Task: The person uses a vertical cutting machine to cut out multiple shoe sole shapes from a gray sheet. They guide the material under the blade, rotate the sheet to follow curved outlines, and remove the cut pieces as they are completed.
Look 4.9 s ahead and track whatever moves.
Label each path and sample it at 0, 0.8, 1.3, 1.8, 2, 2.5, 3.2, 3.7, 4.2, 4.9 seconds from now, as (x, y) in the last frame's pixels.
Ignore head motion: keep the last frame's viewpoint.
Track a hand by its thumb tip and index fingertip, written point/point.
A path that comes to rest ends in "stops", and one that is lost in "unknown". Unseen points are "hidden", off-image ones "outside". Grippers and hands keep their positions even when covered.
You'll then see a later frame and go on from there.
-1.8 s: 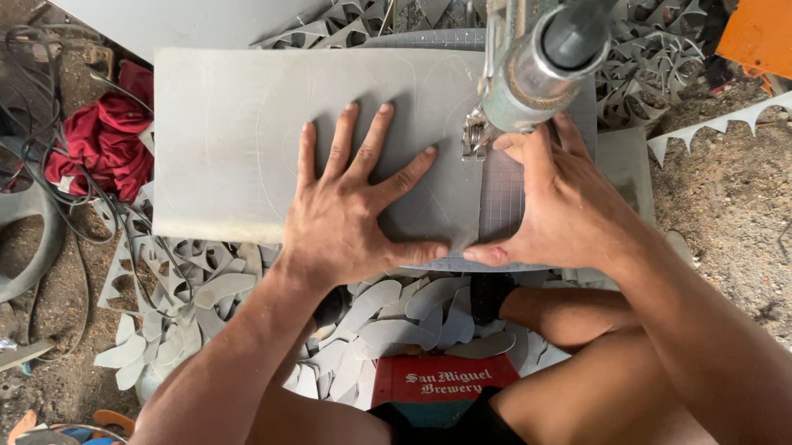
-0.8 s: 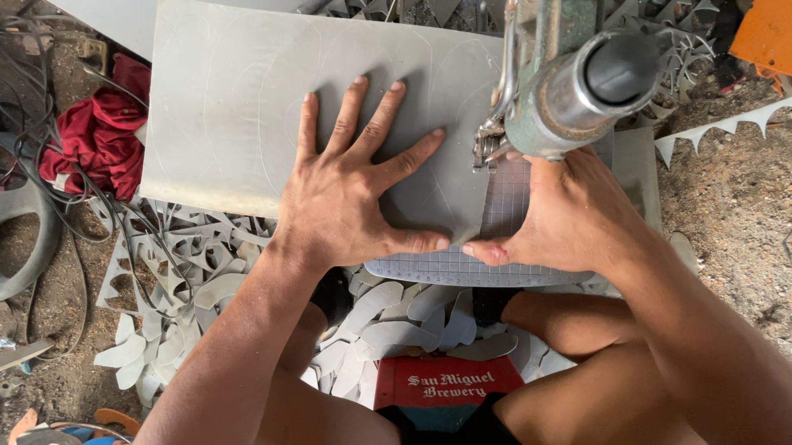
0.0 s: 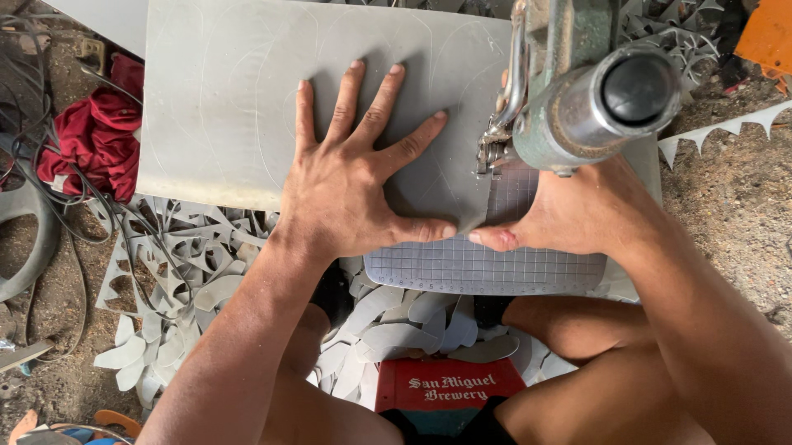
large gray sheet with traced outlines: (319, 109) (310, 111) (318, 135) (332, 164) (335, 177) (332, 211) (317, 195) (325, 235) (338, 259) (360, 246)
left hand: (451, 255)/(440, 126) (446, 244)/(426, 115) (450, 251)/(435, 148) (446, 266)/(436, 192) (445, 271)/(435, 198) (456, 270)/(428, 209) (453, 264)/(426, 195) (461, 254)/(418, 201) (444, 277)/(428, 221) (441, 250)/(437, 217)
right hand: (477, 240)/(499, 120) (467, 232)/(498, 75) (475, 230)/(502, 90) (470, 257)/(487, 149) (466, 262)/(480, 161) (472, 261)/(474, 169) (467, 263)/(459, 161) (471, 247)/(467, 165) (477, 231)/(495, 195) (473, 232)/(477, 207)

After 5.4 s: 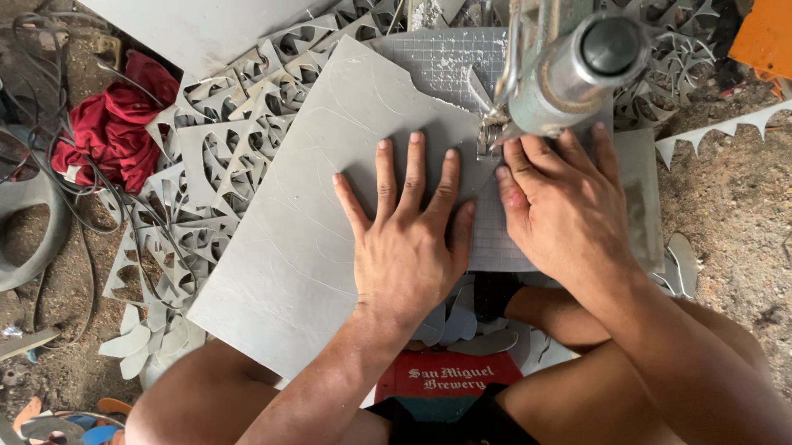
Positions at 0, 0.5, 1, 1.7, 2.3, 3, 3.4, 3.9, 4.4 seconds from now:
large gray sheet with traced outlines: (344, 216) (429, 305) (558, 317) (561, 287) (565, 278) (564, 255) (569, 244) (573, 229) (587, 190)
left hand: (468, 205)/(451, 152) (508, 310)/(477, 233) (447, 295)/(440, 237) (465, 261)/(453, 190) (462, 245)/(457, 172) (465, 221)/(459, 147) (468, 204)/(462, 128) (511, 215)/(462, 109) (520, 192)/(448, 97)
right hand: (500, 175)/(507, 137) (509, 309)/(507, 302) (614, 267)/(630, 279) (632, 221)/(665, 251) (634, 208)/(672, 250) (639, 179)/(682, 226) (638, 167)/(686, 220) (638, 141)/(677, 190) (636, 89)/(667, 115)

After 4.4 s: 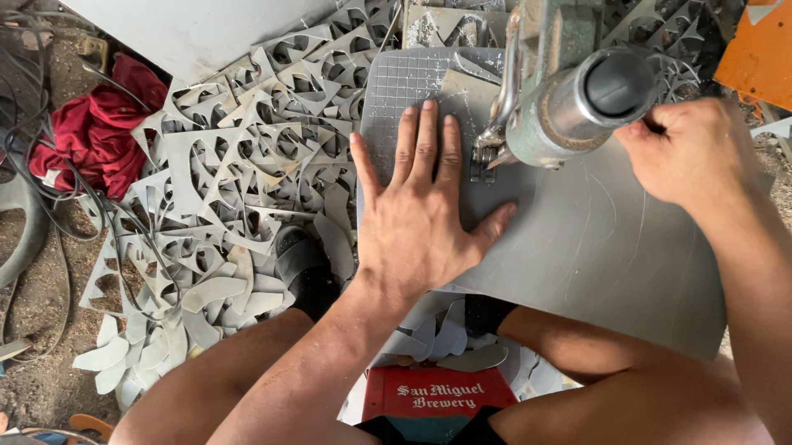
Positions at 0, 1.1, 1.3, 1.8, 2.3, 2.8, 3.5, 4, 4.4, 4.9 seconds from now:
large gray sheet with traced outlines: (569, 210) (588, 181) (586, 173) (589, 156) (588, 137) (579, 114) (567, 90) (568, 72) (547, 59) (520, 48)
left hand: (506, 211)/(441, 119) (447, 200)/(432, 135) (445, 193)/(432, 130) (447, 173)/(435, 109) (443, 158)/(430, 94) (442, 147)/(420, 87) (441, 137)/(409, 83) (431, 185)/(423, 114) (424, 206)/(431, 142) (432, 205)/(425, 134)
right hand: (616, 117)/(645, 142) (515, 209)/(530, 162) (517, 203)/(532, 156) (522, 186)/(536, 135) (523, 168)/(539, 109) (536, 149)/(539, 93) (520, 117)/(533, 59) (528, 154)/(532, 96) (514, 195)/(525, 114) (512, 168)/(504, 110)

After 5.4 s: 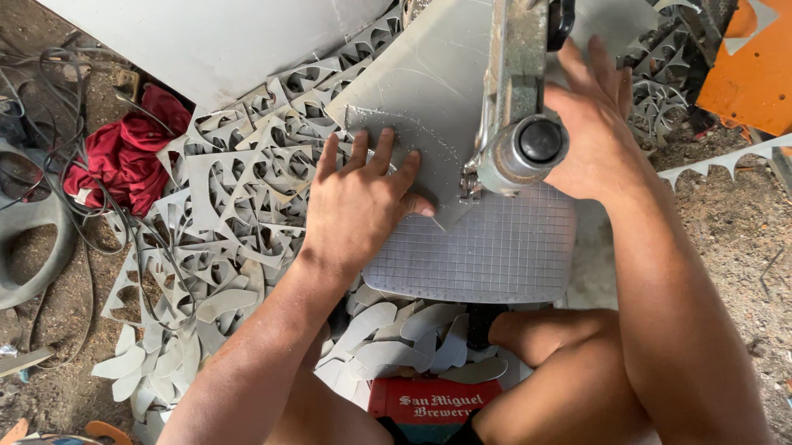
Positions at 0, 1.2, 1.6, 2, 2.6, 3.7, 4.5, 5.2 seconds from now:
large gray sheet with traced outlines: (483, 80) (427, 62) (411, 73) (382, 90) (337, 130) (328, 149) (335, 137) (402, 69)
left hand: (431, 217)/(413, 154) (439, 224)/(431, 168) (444, 219)/(430, 163) (450, 220)/(420, 171) (431, 244)/(416, 195) (430, 239)/(435, 195) (430, 216)/(438, 177) (438, 168)/(442, 121)
right hand: (515, 161)/(509, 97) (516, 43)/(510, 40) (514, 142)/(512, 119) (463, 270)/(468, 221) (486, 259)/(483, 212) (485, 232)/(488, 193) (492, 216)/(493, 189) (494, 167)/(501, 134)

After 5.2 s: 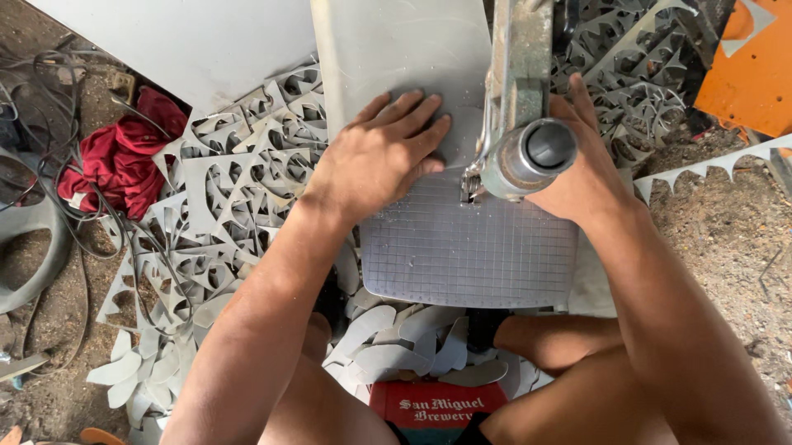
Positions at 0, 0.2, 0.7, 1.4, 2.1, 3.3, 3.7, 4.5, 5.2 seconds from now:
large gray sheet with traced outlines: (402, 68) (402, 64) (405, 57) (538, 102) (588, 210) (581, 190) (584, 174) (589, 161) (604, 208)
gray sole-shaped cutout: (415, 189) (416, 179) (389, 221) (440, 371) stops
left hand: (439, 169)/(444, 121) (441, 153)/(432, 125) (386, 207)/(371, 186) (454, 285)/(451, 266) (432, 272)/(427, 248) (441, 259)/(434, 252) (445, 246)/(434, 237) (448, 228)/(432, 210) (442, 206)/(434, 174)
right hand: (496, 167)/(503, 134) (495, 161)/(498, 127) (510, 154)/(507, 130) (470, 283)/(484, 260) (485, 279)/(514, 200) (491, 272)/(517, 176) (492, 261)/(519, 155) (496, 244)/(526, 133) (495, 256)/(542, 187)

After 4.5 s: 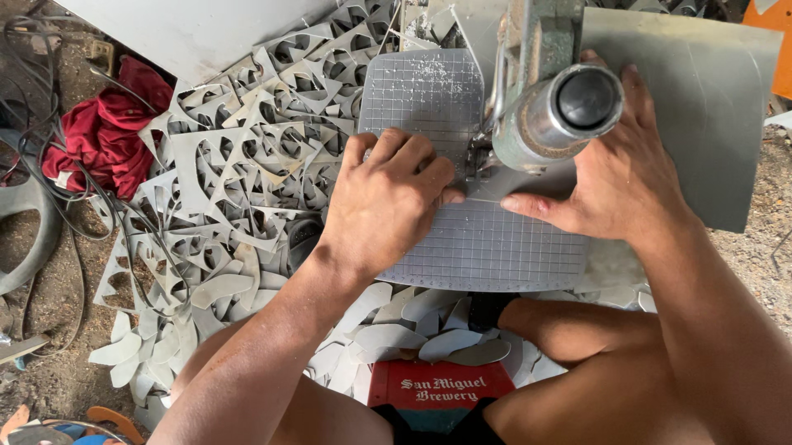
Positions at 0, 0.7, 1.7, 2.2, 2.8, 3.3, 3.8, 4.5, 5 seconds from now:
large gray sheet with traced outlines: (619, 117) (633, 172) (614, 199) (615, 198) (578, 223) (434, 304) (406, 292) (417, 276) (418, 267)
left hand: (459, 197)/(441, 177) (451, 173)/(443, 138) (460, 136)/(461, 91) (467, 125)/(465, 84) (426, 124)/(417, 102) (482, 364)/(467, 240) (468, 361)/(469, 287) (474, 337)/(487, 276) (480, 322)/(493, 265)
right hand: (510, 214)/(545, 91) (508, 228)/(560, 152) (485, 201)/(562, 118) (486, 192)/(554, 115) (521, 170)/(549, 128) (503, 241)/(541, 198) (488, 247)/(493, 194) (501, 233)/(498, 186) (507, 212)/(508, 165)

